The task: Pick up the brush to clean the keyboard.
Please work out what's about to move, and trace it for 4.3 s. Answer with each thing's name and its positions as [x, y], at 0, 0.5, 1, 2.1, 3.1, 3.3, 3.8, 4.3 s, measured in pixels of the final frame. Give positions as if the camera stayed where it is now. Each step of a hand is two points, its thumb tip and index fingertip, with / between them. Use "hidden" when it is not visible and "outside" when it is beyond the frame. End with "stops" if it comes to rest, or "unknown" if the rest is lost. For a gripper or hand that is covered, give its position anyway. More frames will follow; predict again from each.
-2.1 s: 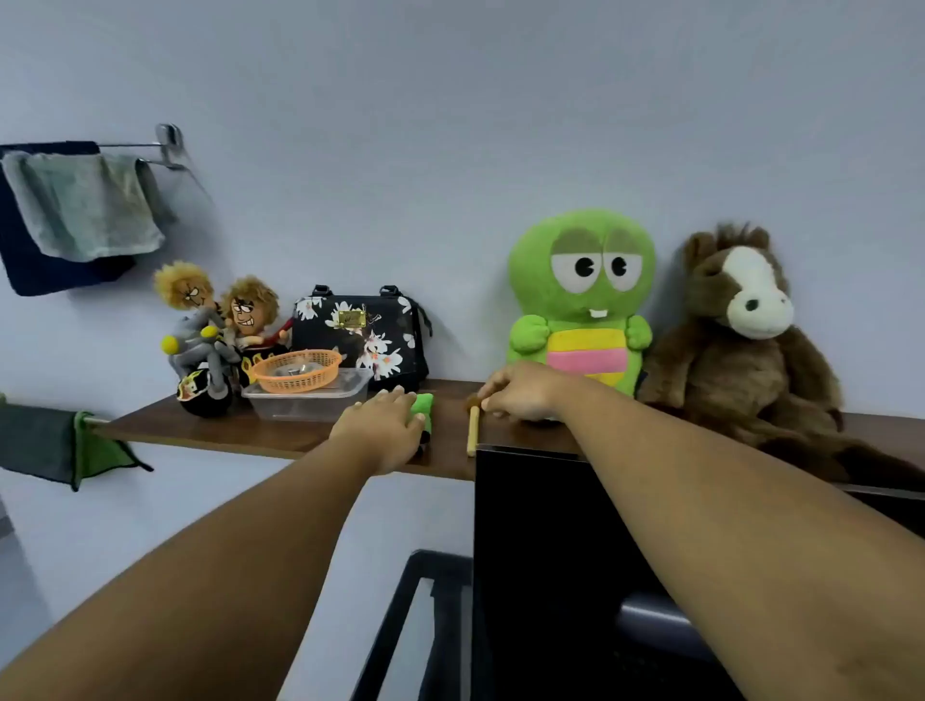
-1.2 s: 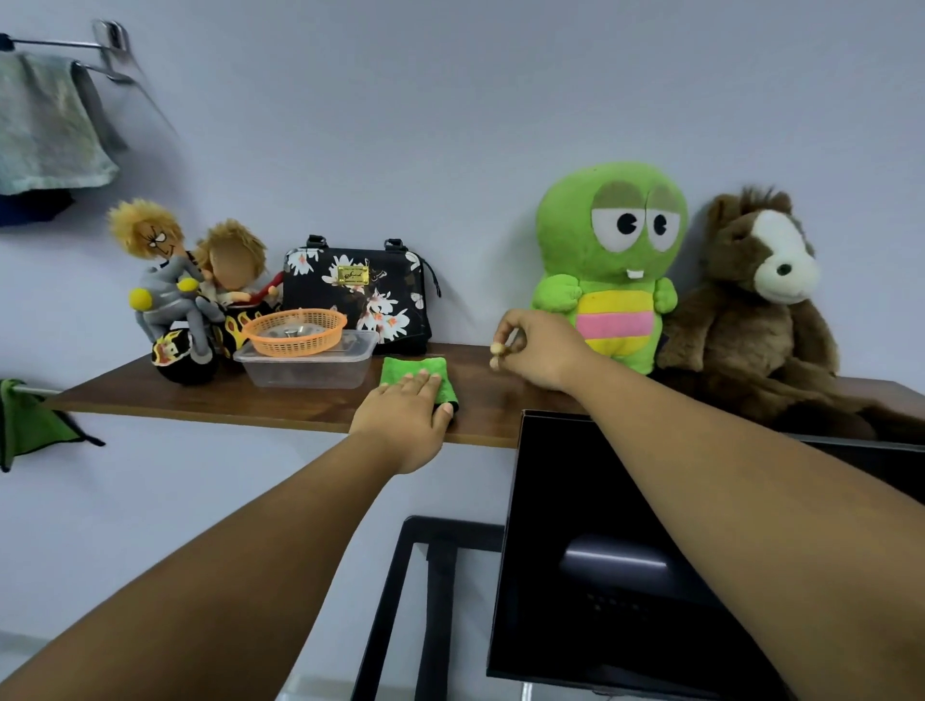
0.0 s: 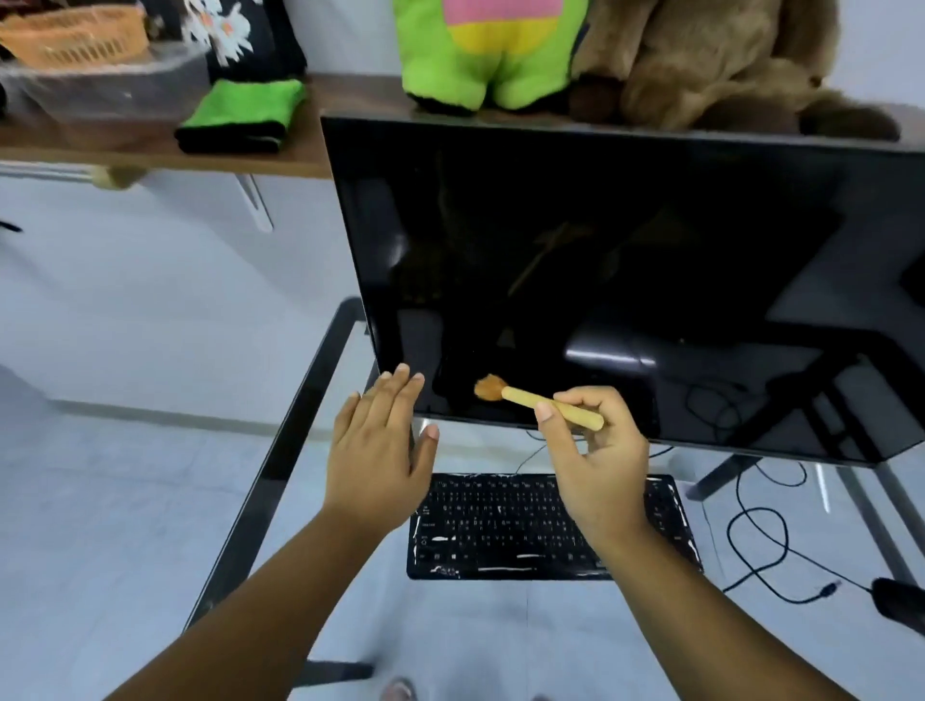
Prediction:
wooden-handled brush: [538, 403] [492, 488] [456, 493] [507, 495] [576, 507] [563, 506] [614, 500] [635, 506]
left hand: [429, 423]/[419, 378] [423, 529]/[400, 487] [403, 540]/[399, 496] [447, 537]/[448, 492] [510, 539]/[498, 492] [502, 536]/[489, 490] [524, 527]/[500, 483] [556, 537]/[537, 491]
right hand: [544, 406]/[554, 401] [495, 493]/[492, 486] [462, 501]/[458, 489] [509, 502]/[508, 490] [582, 510]/[576, 506] [574, 514]/[565, 506] [616, 505]/[617, 502] [643, 511]/[640, 510]

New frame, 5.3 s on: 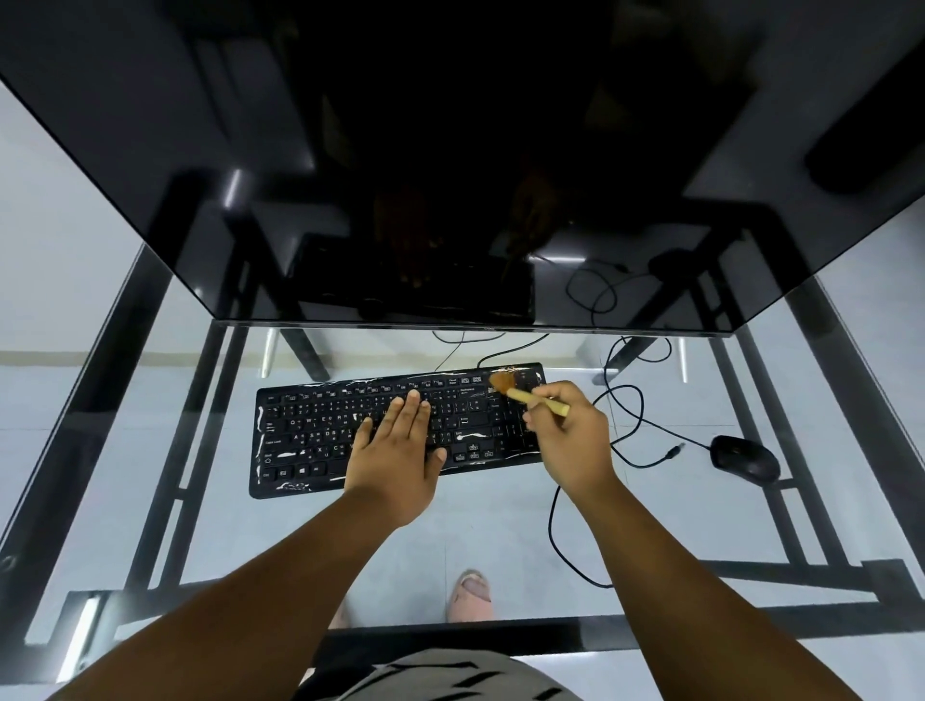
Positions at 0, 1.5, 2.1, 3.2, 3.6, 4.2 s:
wooden-handled brush: [529, 397] [315, 407] [297, 429] [314, 444] [355, 418] [376, 437]
left hand: [439, 441]/[423, 395] [281, 474]/[223, 412] [271, 535]/[224, 435] [274, 524]/[225, 428] [307, 505]/[269, 412] [318, 498]/[286, 415]
right hand: [539, 401]/[535, 399] [322, 393]/[327, 404] [315, 427]/[299, 431] [330, 438]/[324, 444] [364, 422]/[360, 424] [389, 436]/[376, 439]

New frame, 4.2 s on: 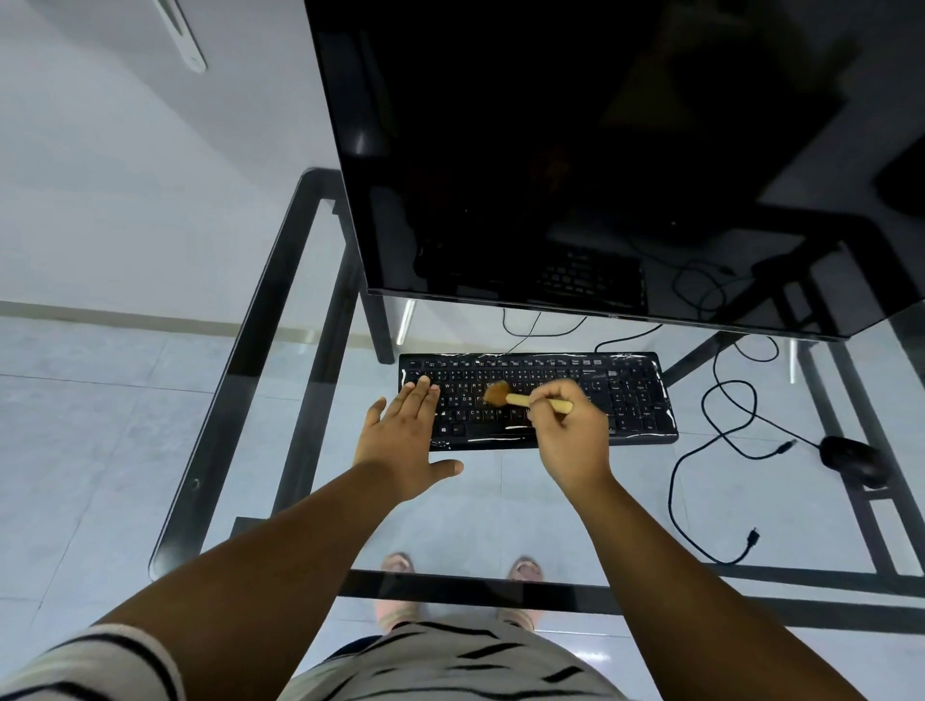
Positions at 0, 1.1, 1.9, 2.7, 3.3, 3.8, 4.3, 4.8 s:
wooden-handled brush: [528, 402] [574, 402] [633, 408] [687, 410] [603, 396] [462, 420] [510, 419] [534, 411]
left hand: [463, 455]/[433, 378] [496, 439]/[462, 377] [559, 448]/[537, 383] [583, 449]/[556, 388] [505, 442]/[463, 375] [426, 476]/[379, 393] [426, 470]/[380, 390] [456, 459]/[417, 377]
right hand: [538, 402]/[530, 403] [585, 405]/[577, 403] [643, 411]/[637, 408] [694, 415]/[689, 414] [602, 404]/[608, 394] [462, 414]/[467, 419] [513, 411]/[516, 417] [535, 413]/[536, 414]

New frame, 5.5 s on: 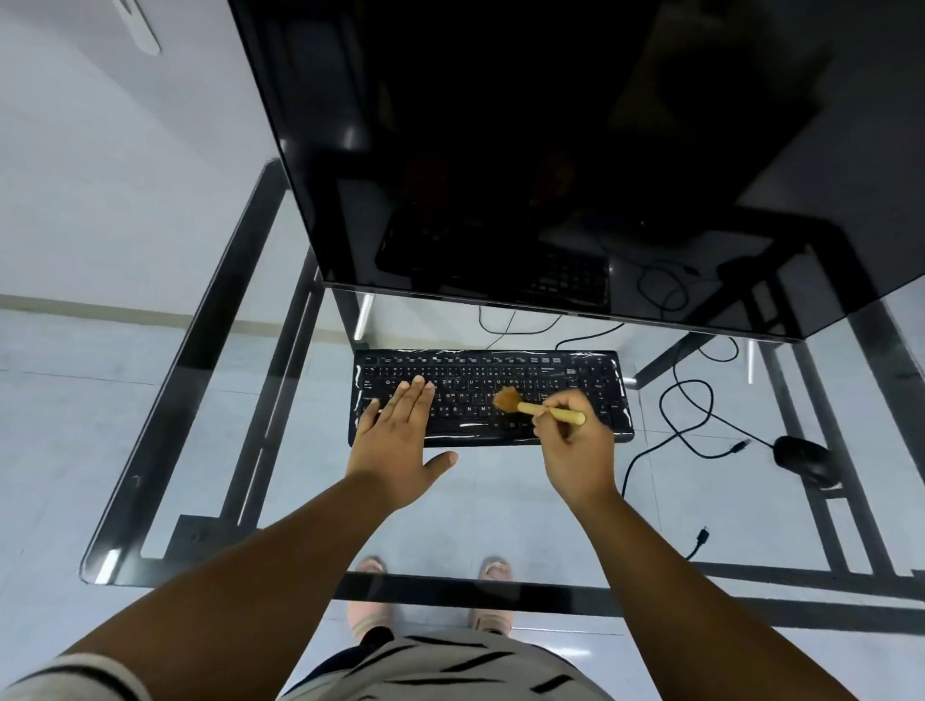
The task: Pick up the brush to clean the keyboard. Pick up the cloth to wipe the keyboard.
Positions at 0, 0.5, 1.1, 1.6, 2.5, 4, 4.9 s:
wooden-handled brush: [539, 411] [591, 407] [652, 404] [630, 437] [717, 408] [511, 482] [511, 482]
left hand: [456, 443]/[425, 377] [484, 442]/[453, 377] [519, 444]/[487, 379] [535, 446]/[502, 381] [537, 444]/[503, 379] [402, 403]/[364, 383] [418, 377]/[371, 353]
right hand: [543, 414]/[543, 414] [579, 411]/[580, 409] [634, 411]/[635, 405] [606, 441]/[602, 435] [675, 412]/[679, 406] [542, 442]/[596, 389] [557, 435]/[627, 377]

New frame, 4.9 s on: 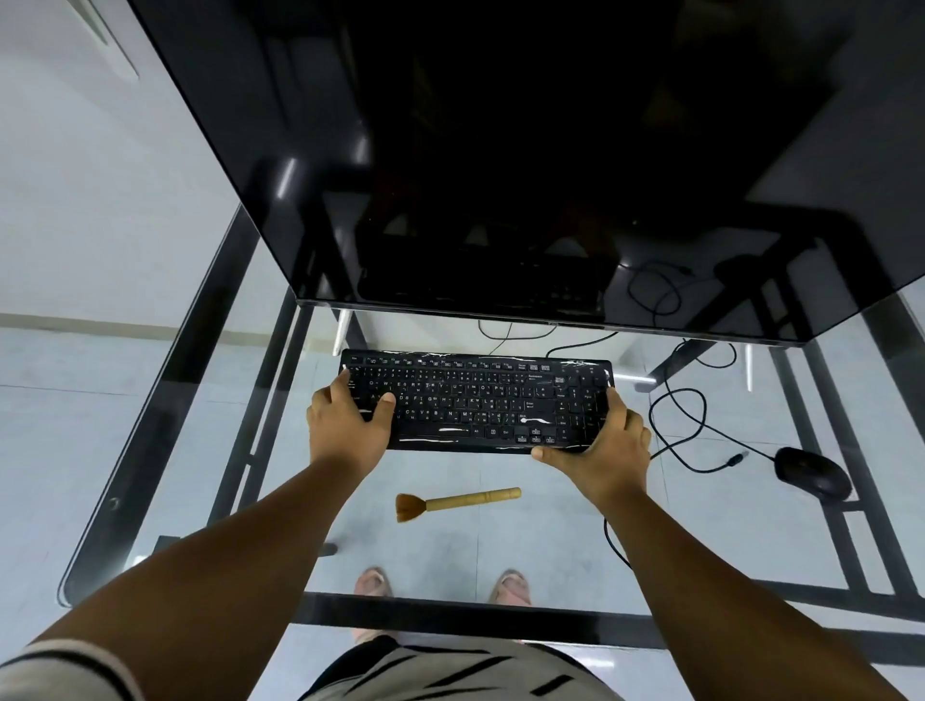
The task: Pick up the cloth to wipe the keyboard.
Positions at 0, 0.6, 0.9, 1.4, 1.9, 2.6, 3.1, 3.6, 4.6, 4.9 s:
green cloth: hidden outside outside outside outside outside outside [396, 162] [442, 361] [397, 355]
left hand: [388, 394]/[342, 370] [393, 375]/[354, 331] [371, 327]/[331, 270] [73, 132]/[11, 45] outside outside outside [257, 198]/[236, 104] [325, 387]/[326, 354] [316, 404]/[328, 356]
right hand: [533, 451]/[608, 388] [548, 359]/[586, 319] [503, 298]/[536, 234] outside outside outside outside [418, 214]/[396, 120] [444, 386]/[439, 351] [408, 379]/[391, 347]

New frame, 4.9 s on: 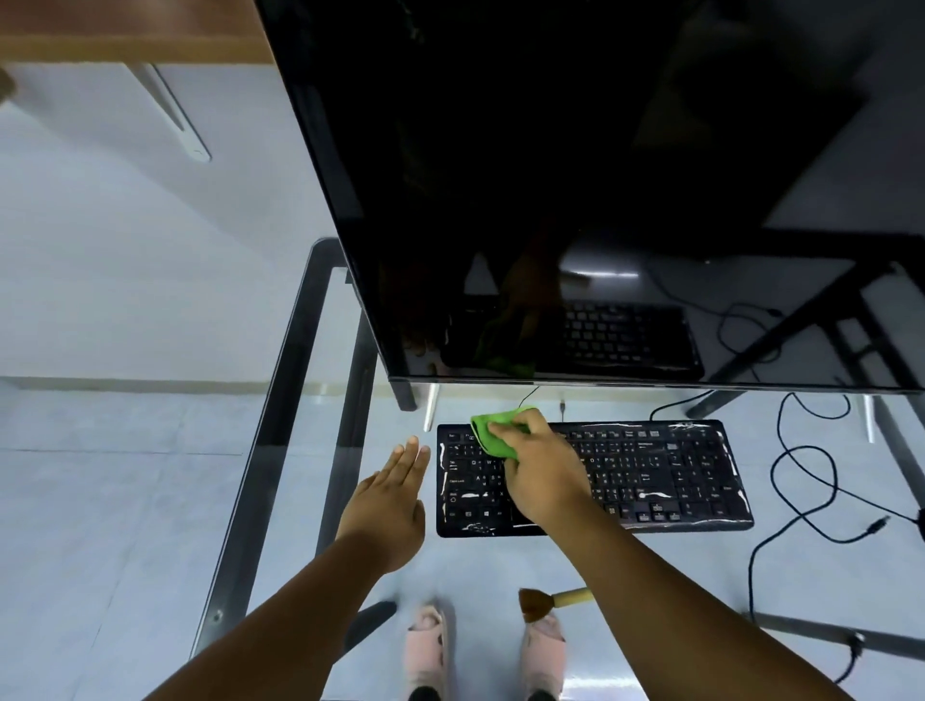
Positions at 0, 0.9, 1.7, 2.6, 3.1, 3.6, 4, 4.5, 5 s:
green cloth: [499, 434] [471, 430] [456, 460] [448, 486] [458, 508] [492, 511] [518, 487] [490, 509] [513, 516]
left hand: [417, 492]/[424, 438] [418, 498]/[418, 441] [411, 506]/[393, 444] [407, 510]/[390, 447] [407, 511]/[390, 449] [414, 501]/[393, 451] [436, 515]/[426, 452] [435, 521]/[432, 458] [435, 520]/[431, 458]
right hand: [513, 460]/[490, 424] [488, 456]/[453, 419] [481, 498]/[434, 462] [477, 514]/[420, 501] [489, 529]/[433, 528] [528, 539]/[475, 541] [524, 520]/[498, 489] [503, 543]/[473, 530] [525, 549]/[498, 546]

